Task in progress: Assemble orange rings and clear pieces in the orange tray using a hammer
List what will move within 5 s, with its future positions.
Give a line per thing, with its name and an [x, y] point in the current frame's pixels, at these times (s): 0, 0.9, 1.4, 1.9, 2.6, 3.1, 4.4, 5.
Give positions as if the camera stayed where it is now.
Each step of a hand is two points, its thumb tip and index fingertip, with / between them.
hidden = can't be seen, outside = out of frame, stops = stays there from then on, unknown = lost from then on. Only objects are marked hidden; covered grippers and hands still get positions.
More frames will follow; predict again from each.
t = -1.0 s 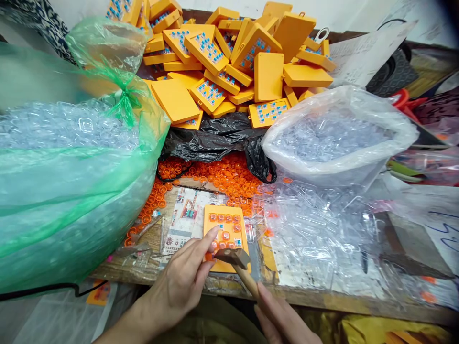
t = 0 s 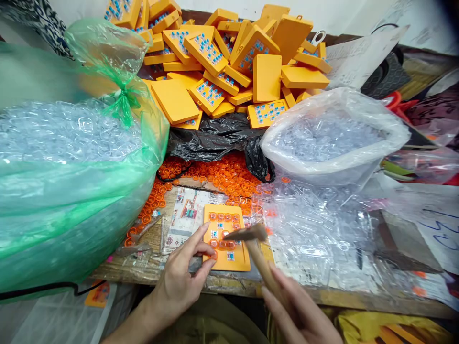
wooden-handled hammer: [264, 268] [283, 236] [280, 245] [258, 257] [253, 259] [246, 259] [241, 221] [222, 203]
orange plastic tray: [225, 238] [225, 238] [225, 238] [225, 238] [225, 238] [225, 238] [204, 241] [216, 247]
small orange ring: [213, 256] [214, 255] [214, 255] [214, 255] [214, 255] [214, 255] [189, 262] [199, 269]
left hand: [207, 257]/[206, 224] [118, 156]/[117, 141] [164, 174]/[168, 151] [186, 230]/[192, 228] [208, 235]/[217, 215] [206, 232]/[218, 208] [205, 233]/[191, 213] [206, 235]/[197, 216]
right hand: [266, 290]/[264, 263] [274, 251]/[280, 228] [273, 261]/[280, 236] [258, 283]/[259, 255] [264, 289]/[258, 262] [266, 292]/[257, 263] [238, 229]/[233, 212] [283, 196]/[273, 193]

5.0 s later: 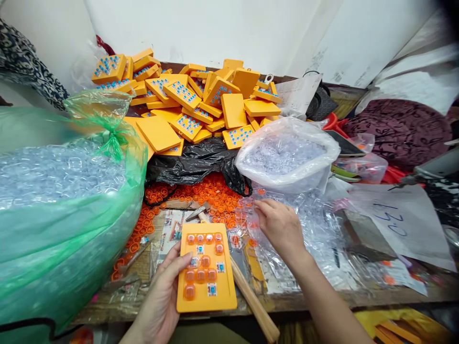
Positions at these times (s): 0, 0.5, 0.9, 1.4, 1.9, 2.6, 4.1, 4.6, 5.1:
orange plastic tray: [205, 267] [217, 266] [217, 268] [207, 262] [206, 256] [204, 246] [209, 253] stops
small orange ring: [189, 292] [211, 296] [208, 303] [196, 293] [195, 282] hidden hidden hidden hidden
clear plastic strip: [251, 204] [217, 253] [216, 258] [204, 250] [202, 243] [202, 237] [207, 241] [211, 241] [210, 243]
clear plastic strip: hidden hidden hidden [245, 212] [251, 206] [208, 272] [211, 276] [216, 273] [215, 275]
left hand: [193, 255]/[185, 237] [202, 248]/[200, 234] [213, 258]/[203, 237] [200, 247]/[191, 234] [199, 253]/[192, 234] [220, 275]/[196, 235] [223, 273]/[204, 240] [228, 272]/[201, 235] [212, 257]/[197, 237]
right hand: [260, 208]/[252, 206] [226, 259]/[220, 250] [225, 255]/[243, 235] [238, 218]/[239, 210] [255, 205]/[256, 195] [225, 272]/[222, 268] [276, 157]/[278, 150] [241, 259]/[239, 251] [237, 263]/[235, 250]

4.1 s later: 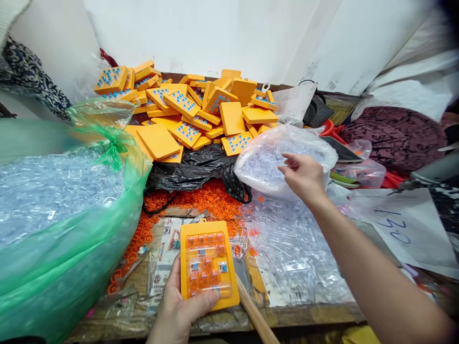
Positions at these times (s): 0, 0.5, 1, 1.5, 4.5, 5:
clear plastic strip: [206, 251] [210, 252] [209, 254] [211, 271] hidden hidden
left hand: [222, 287]/[203, 250] [227, 285]/[200, 245] [211, 269]/[195, 247] [224, 286]/[212, 273] unknown
right hand: [274, 164]/[275, 157] [241, 270]/[239, 262] [237, 275]/[235, 261] [232, 275]/[245, 279] [185, 294]/[181, 289] [185, 294]/[180, 288]

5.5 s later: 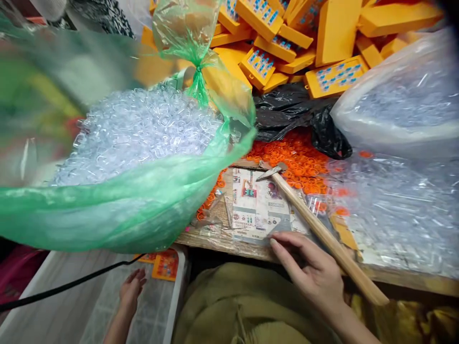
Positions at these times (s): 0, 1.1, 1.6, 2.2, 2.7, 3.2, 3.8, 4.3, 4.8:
wooden-handled hammer: [316, 226] [316, 226] [316, 226] [302, 207] [346, 206] [314, 215] [360, 229] [342, 231] [328, 223]
orange plastic tray: [246, 62] [246, 62] [245, 61] [388, 77] [289, 215] [300, 214] stops
left hand: [142, 262]/[140, 263] [280, 158]/[285, 153] [253, 75]/[240, 73] [314, 134]/[361, 80] [300, 256]/[304, 217] [286, 232]/[285, 194] [262, 161]/[267, 156] [258, 191]/[265, 187] [278, 194]/[288, 164]
right hand: [276, 245]/[273, 241] [362, 172]/[353, 159] unknown

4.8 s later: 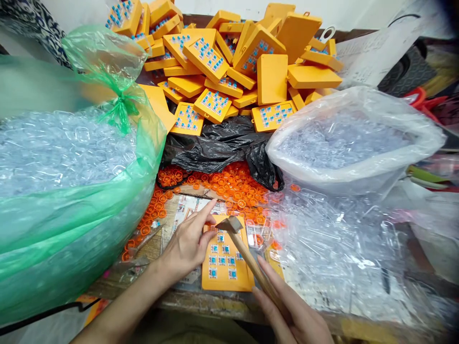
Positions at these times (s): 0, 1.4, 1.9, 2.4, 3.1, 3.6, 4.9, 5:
wooden-handled hammer: [251, 263] [267, 262] [272, 261] [276, 260] hidden hidden [298, 278] [296, 276]
left hand: [210, 228]/[216, 199] [198, 217]/[206, 211] [221, 229]/[225, 203] [220, 194]/[226, 192] [221, 220]/[227, 203] [228, 224]/[229, 199] [237, 230]/[244, 210] [236, 230]/[241, 206]
right hand: [263, 299]/[259, 262] [262, 287]/[263, 258] unknown

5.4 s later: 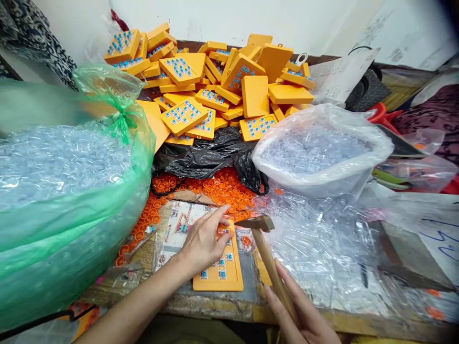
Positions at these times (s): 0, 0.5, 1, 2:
left hand: [226, 233]/[228, 208] [225, 232]/[227, 204] [224, 232]/[228, 201] [222, 222]/[223, 203]

